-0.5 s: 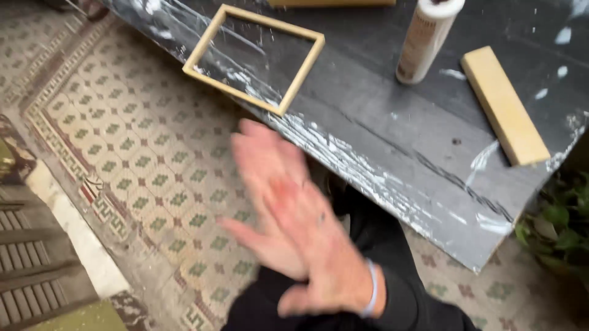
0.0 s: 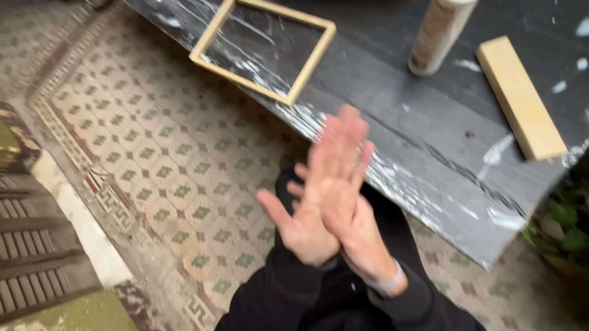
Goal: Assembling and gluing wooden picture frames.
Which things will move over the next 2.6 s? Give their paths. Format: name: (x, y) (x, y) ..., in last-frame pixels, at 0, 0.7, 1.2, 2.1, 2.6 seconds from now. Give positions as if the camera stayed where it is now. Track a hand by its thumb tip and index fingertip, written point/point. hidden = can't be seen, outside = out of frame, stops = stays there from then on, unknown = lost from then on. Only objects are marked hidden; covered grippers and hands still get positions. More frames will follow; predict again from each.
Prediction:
white glue bottle with brown nozzle: (440, 34) (440, 34) (440, 34) outside outside
large wooden picture frame: hidden outside outside (406, 122) (384, 139)
left hand: (252, 196)/(330, 122) outside unknown
right hand: (323, 213)/(323, 164) (429, 174)/(422, 178) (450, 64)/(375, 58) outside outside

